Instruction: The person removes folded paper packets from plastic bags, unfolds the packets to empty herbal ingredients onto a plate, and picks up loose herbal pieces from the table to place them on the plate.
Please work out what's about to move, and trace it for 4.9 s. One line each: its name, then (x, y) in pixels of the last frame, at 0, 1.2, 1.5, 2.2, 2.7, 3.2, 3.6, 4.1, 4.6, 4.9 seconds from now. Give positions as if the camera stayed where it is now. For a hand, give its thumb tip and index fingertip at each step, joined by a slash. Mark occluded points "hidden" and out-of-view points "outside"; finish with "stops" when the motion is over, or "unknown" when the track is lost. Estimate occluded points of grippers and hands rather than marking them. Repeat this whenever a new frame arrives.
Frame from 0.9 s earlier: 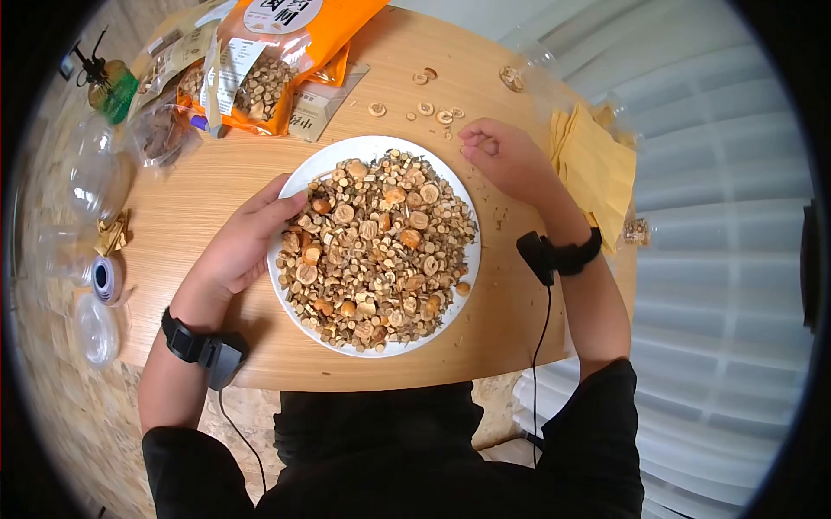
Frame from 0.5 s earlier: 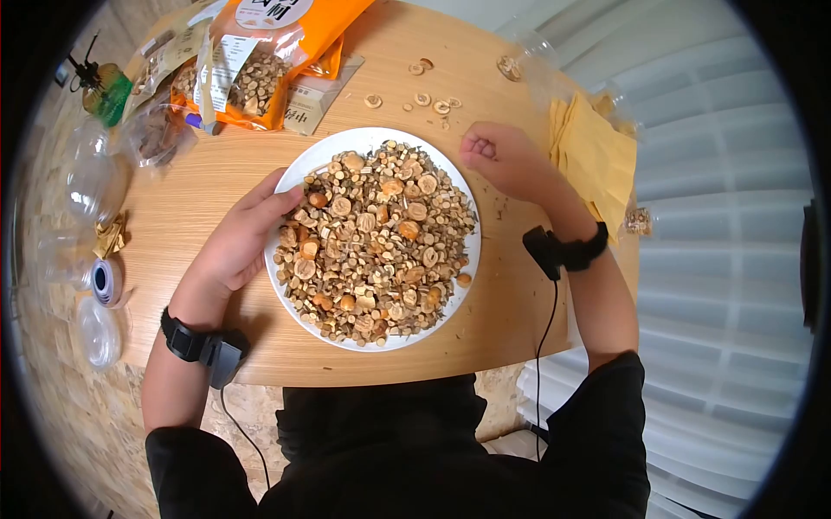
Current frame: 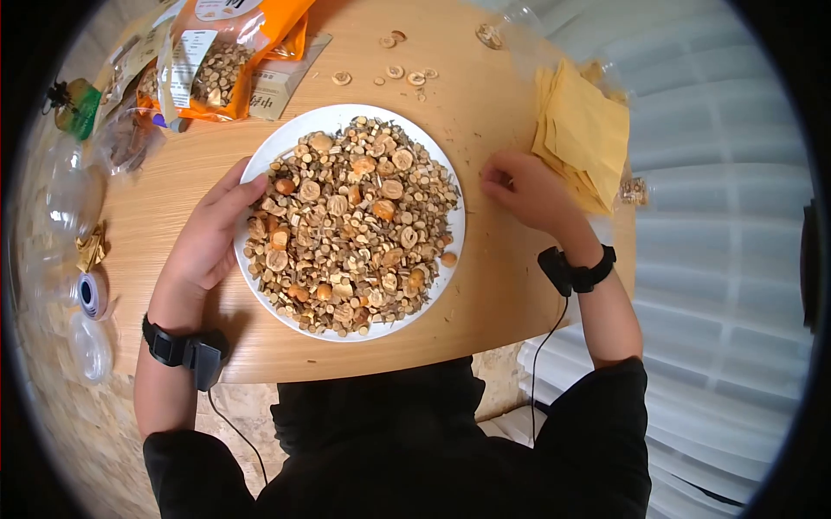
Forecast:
small tan herb slice: (430, 73) (430, 73) (430, 73) (414, 78) (423, 143) hidden hidden hidden hidden hidden
round tan herb slice: (417, 78) (417, 78) (417, 78) (417, 78) (417, 78) (404, 82) (425, 86) (391, 158) stops
right hand: (492, 185)/(494, 183) (486, 245)/(488, 237) (453, 168)/(444, 132) (415, 104)/(427, 99) (420, 125)/(419, 124) (399, 93)/(407, 76) (419, 95)/(427, 85) (411, 93)/(409, 90) (398, 95)/(396, 93) (387, 80)/(388, 69)

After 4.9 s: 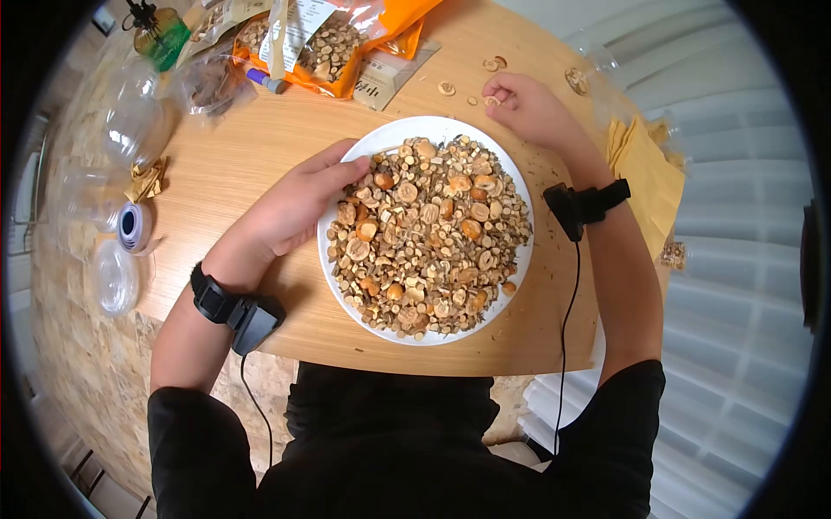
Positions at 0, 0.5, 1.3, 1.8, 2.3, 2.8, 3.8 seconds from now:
white plate of dried herbs: (426, 230) (429, 257) (428, 252) stops
round tan herb slice: (447, 88) (447, 88) (447, 88) (447, 88) (447, 88) (446, 99) (432, 171)
left hand: (368, 159)/(387, 157) (388, 185)/(406, 178) stops
right hand: (490, 105)/(492, 94) (492, 208)/(481, 186) (437, 134)/(433, 128) (483, 138)/(486, 135) (464, 99)/(455, 76) (454, 109)/(449, 97) (502, 89)/(497, 82)

